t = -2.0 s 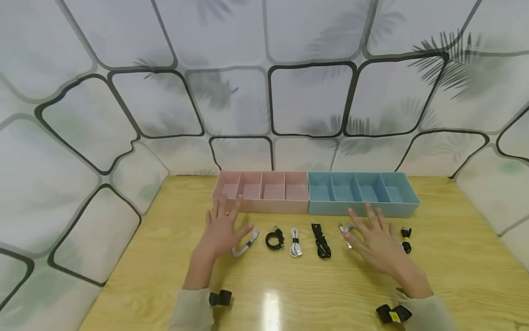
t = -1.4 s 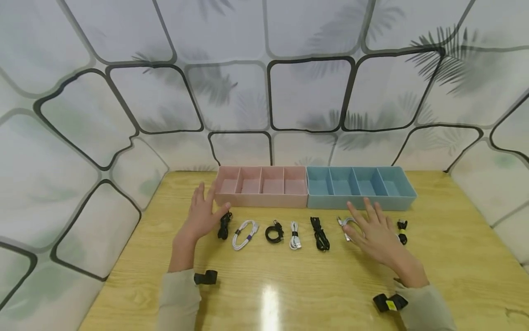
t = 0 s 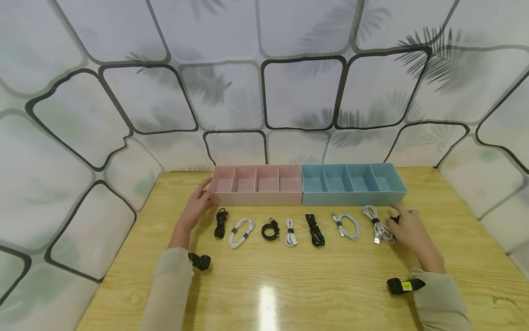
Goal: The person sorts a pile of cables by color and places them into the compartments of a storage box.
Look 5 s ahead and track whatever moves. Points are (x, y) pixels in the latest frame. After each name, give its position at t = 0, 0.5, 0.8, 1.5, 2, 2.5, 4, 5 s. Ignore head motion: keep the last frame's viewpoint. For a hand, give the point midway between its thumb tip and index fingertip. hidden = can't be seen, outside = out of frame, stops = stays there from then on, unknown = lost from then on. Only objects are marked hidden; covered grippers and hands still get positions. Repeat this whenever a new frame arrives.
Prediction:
small black cable bundle: (395, 222) (395, 227) (396, 227) (390, 211) (348, 195) (300, 189) (230, 183) (230, 185)
right hand: (388, 210) (392, 219) (391, 221) (387, 204) (346, 188) (299, 183) (229, 179) (229, 179)

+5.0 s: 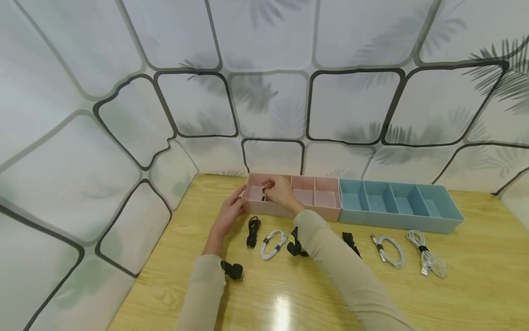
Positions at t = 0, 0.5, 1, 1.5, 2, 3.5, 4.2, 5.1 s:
long black cable bundle: (350, 244) (350, 244) (350, 244) (350, 244) (350, 244) (324, 217) (293, 191) (287, 188)
right hand: (263, 186) (274, 185) (296, 183) (317, 198) (342, 218) (325, 212) (296, 189) (288, 185)

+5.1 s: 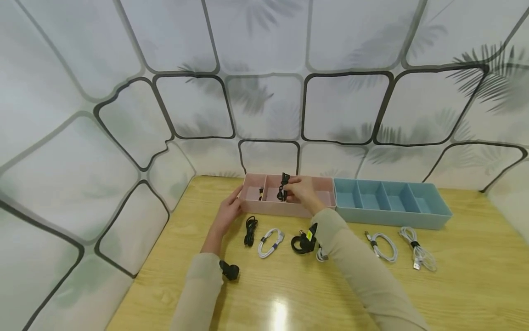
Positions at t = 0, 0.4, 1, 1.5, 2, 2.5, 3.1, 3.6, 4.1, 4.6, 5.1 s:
round coiled black cable: (298, 245) (298, 245) (298, 245) (298, 245) (298, 245) (298, 245) (301, 244) (300, 244) (299, 238) (304, 199) (305, 192)
right hand: (285, 184) (283, 183) (283, 182) (287, 181) (306, 182) (319, 209) (303, 233) (302, 239) (298, 232) (305, 195) (306, 185)

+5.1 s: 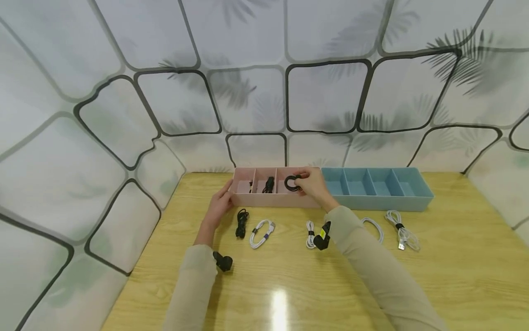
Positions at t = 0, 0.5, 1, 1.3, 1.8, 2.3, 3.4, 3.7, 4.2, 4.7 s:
right hand: (294, 177) (295, 175) (294, 175) (294, 176) (296, 174) (297, 174) (259, 202) (243, 214) (237, 220) (237, 222)

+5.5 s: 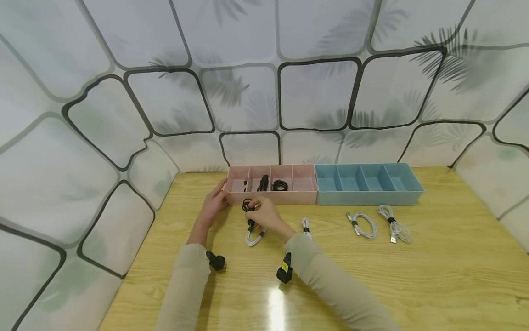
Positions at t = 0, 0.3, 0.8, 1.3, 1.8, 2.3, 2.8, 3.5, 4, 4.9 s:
looped black cable bundle: (250, 214) (254, 210) (273, 195) (298, 178) (310, 174) (308, 175) (307, 177) (306, 182) stops
right hand: (248, 211) (252, 207) (271, 192) (298, 175) (310, 169) (308, 171) (306, 175) (306, 175) (307, 175) (320, 189)

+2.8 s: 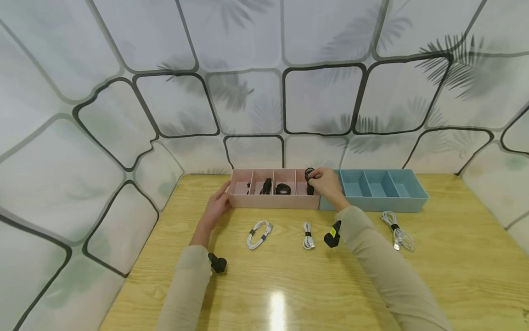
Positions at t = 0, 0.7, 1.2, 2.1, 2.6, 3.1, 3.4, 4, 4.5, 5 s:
right hand: (309, 179) (309, 179) (310, 178) (322, 194) (336, 199) (362, 196) (372, 196) (385, 201) (397, 218) (395, 226)

